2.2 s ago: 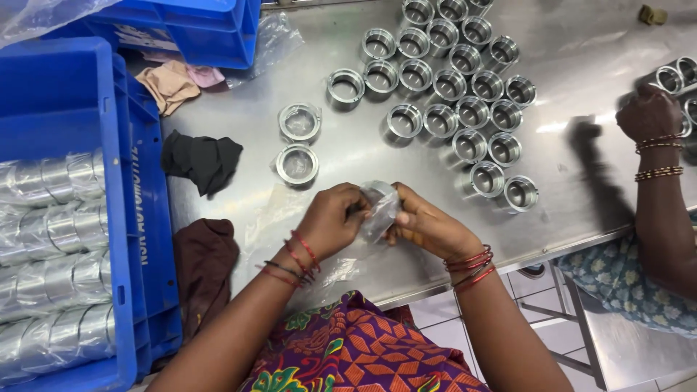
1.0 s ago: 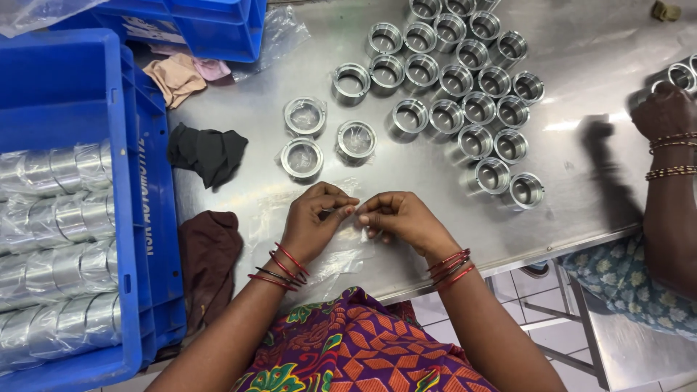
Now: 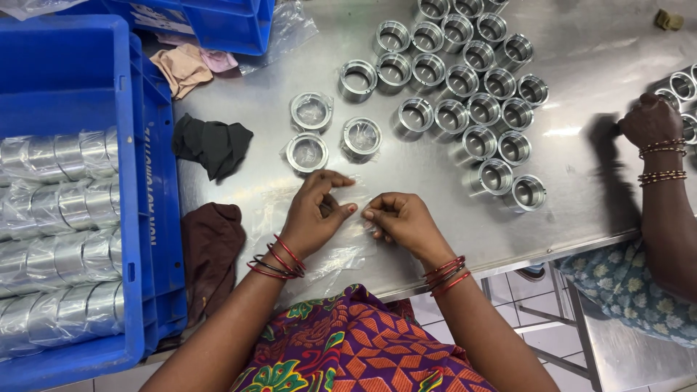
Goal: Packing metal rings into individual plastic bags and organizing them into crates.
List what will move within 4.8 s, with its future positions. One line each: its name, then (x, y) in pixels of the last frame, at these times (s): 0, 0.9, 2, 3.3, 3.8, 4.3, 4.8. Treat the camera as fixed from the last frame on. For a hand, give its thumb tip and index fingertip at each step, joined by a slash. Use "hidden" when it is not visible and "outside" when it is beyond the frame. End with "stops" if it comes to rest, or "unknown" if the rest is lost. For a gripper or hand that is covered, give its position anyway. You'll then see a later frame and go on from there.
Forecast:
metal ring: (415, 115) (415, 115) (403, 203) (376, 198) (424, 174) (395, 146) (395, 146)
left hand: (355, 208)/(352, 184) (356, 199)/(338, 154) (356, 220)/(357, 213) (364, 228)/(360, 219) (358, 210)/(359, 204) (364, 215)/(365, 209) (366, 225)/(363, 209)
right hand: (365, 213)/(365, 216) (357, 220)/(368, 221) (414, 225)/(392, 184) (374, 198)/(373, 188) (425, 182)/(431, 169) (398, 203)/(391, 208) (366, 213)/(372, 222)

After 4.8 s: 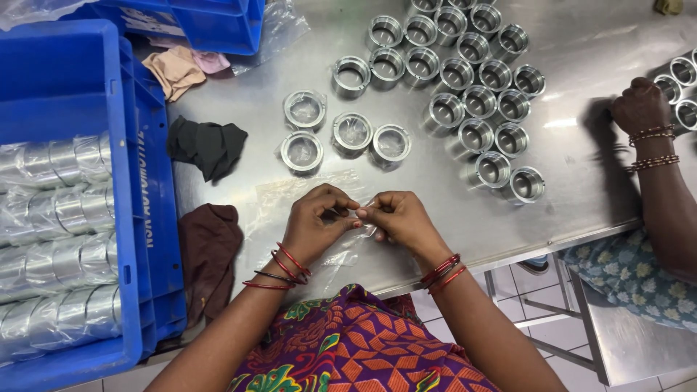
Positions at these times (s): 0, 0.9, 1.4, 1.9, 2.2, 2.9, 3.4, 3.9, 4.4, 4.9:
stack of clear plastic bags: (313, 223) (313, 223) (318, 234) (316, 263) (321, 241) (317, 220) (301, 249) (338, 223) stops
left hand: (360, 224)/(357, 208) (350, 213)/(352, 199) (335, 234)/(324, 188) (324, 245)/(308, 232) (327, 213)/(321, 206) (305, 147)/(326, 157) (331, 176)/(318, 191) (371, 234)/(374, 232) (379, 217)/(378, 214) (375, 209)/(373, 204)
right hand: (361, 212)/(367, 221) (377, 220)/(384, 221) (358, 246)/(371, 220) (371, 234)/(374, 222) (349, 200)/(342, 207) (307, 153)/(320, 169) (390, 160)/(389, 170) (423, 217)/(421, 214) (448, 216)/(445, 209) (386, 218)/(380, 217)

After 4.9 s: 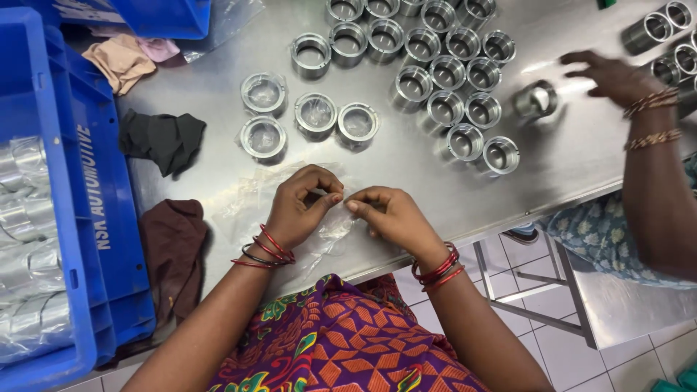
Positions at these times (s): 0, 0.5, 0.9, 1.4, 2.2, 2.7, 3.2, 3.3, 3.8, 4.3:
metal ring: (465, 142) (463, 143) (373, 197) (327, 213) (399, 163) (388, 115) stops
metal ring: (500, 155) (500, 155) (500, 155) (500, 155) (500, 155) (500, 155) (500, 155) (500, 155) (385, 208) (368, 195)
left hand: (339, 198)/(337, 193) (343, 200)/(339, 196) (337, 201)/(337, 197) (323, 193)/(319, 192) (323, 211)/(323, 205) (338, 200)/(340, 197) (334, 202)/(332, 199) (332, 203)/(331, 200) (346, 210)/(344, 205) (348, 211)/(343, 206)
right hand: (351, 206)/(347, 205) (442, 164)/(479, 128) (384, 212)/(384, 165) (325, 231)/(321, 186) (414, 176)/(417, 156) (409, 195)/(404, 183) (382, 201)/(389, 186) (428, 181)/(467, 155) (390, 222)/(389, 174) (338, 207)/(338, 177)

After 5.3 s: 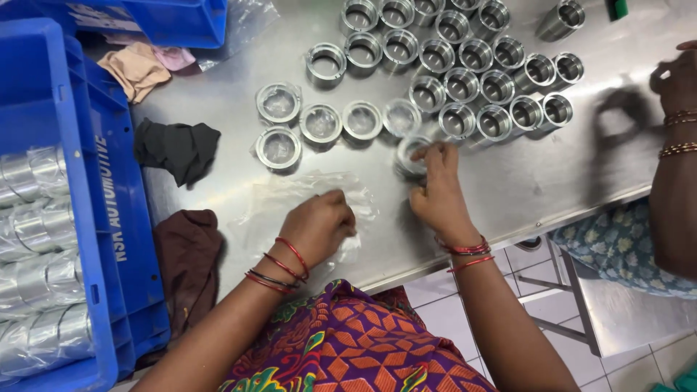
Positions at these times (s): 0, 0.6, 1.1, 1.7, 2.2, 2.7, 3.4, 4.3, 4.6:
metal ring: (457, 121) (457, 121) (449, 139) (374, 202) (353, 198) (391, 168) (407, 126) stops
left hand: (350, 230)/(347, 228) (350, 224)/(348, 220) (352, 222)/(349, 218) (351, 215)/(347, 210) (348, 247)/(346, 233) (351, 214)/(352, 191) (359, 221)/(362, 216) (355, 217)/(354, 212) (357, 223)/(356, 215)
right hand: (426, 187)/(418, 156) (366, 216)/(377, 199) (430, 153)/(459, 126) (382, 203)/(380, 188) (349, 215)/(353, 193) (385, 176)/(395, 156) (421, 204)/(417, 206) (379, 213)/(378, 219) (375, 213)/(370, 221)

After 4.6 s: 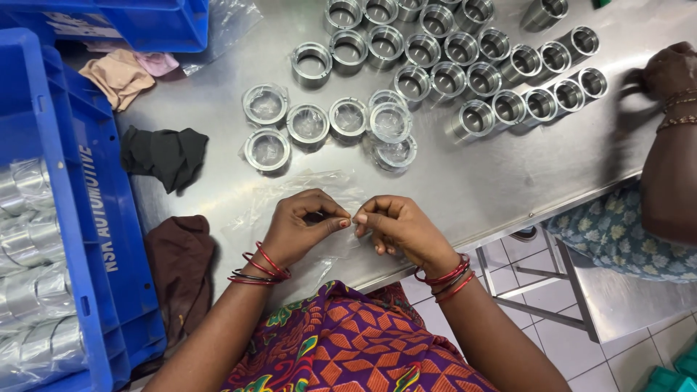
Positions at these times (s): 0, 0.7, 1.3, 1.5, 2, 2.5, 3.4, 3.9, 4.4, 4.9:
metal ring: (476, 118) (476, 118) (465, 144) (428, 202) (364, 219) (358, 212) (432, 151) stops
metal ring: (509, 107) (509, 107) (509, 107) (509, 107) (509, 107) (509, 107) (509, 107) (509, 107) (509, 107) (499, 129)
left hand: (345, 225)/(345, 217) (339, 216)/(335, 214) (345, 223)/(341, 219) (347, 222)/(345, 217) (341, 201)/(338, 201) (342, 237)/(341, 230) (347, 218)/(348, 211) (352, 227)/(345, 209) (335, 208)/(334, 204) (343, 221)/(342, 216)
right hand: (363, 214)/(358, 222) (367, 221)/(369, 224) (445, 159)/(475, 130) (414, 223)/(419, 186) (361, 241)/(357, 193) (371, 224)/(358, 211) (400, 208)/(398, 197) (356, 214)/(357, 216) (369, 212)/(376, 219) (480, 144)/(504, 121)

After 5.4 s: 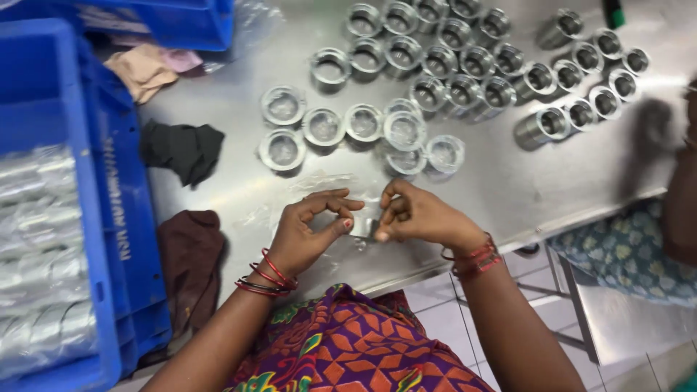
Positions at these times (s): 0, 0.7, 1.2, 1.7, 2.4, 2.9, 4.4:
metal ring: (323, 127) (323, 127) (323, 127) (321, 129) hidden hidden (46, 98)
metal ring: (364, 123) (364, 123) (364, 123) (364, 123) (371, 130) hidden (38, 98)
metal ring: (406, 159) (406, 159) (406, 159) (406, 159) (406, 159) (387, 169) (65, 89)
metal ring: (404, 132) (404, 132) (404, 132) (404, 132) (394, 148) (392, 162) (70, 89)
metal ring: (365, 225) (329, 227) (299, 228) (400, 131) (396, 148) (389, 164) outside
left hand: (352, 225)/(350, 221) (297, 231)/(291, 227) (314, 251)/(313, 241) (329, 161)/(338, 124) (370, 147)/(377, 107) (371, 138)/(376, 125) outside
right hand: (380, 230)/(383, 208) (338, 246)/(341, 185) (335, 223)/(338, 205) (412, 139)/(413, 121) (390, 172)/(396, 131) (387, 188)/(389, 144) (20, 63)/(29, 74)

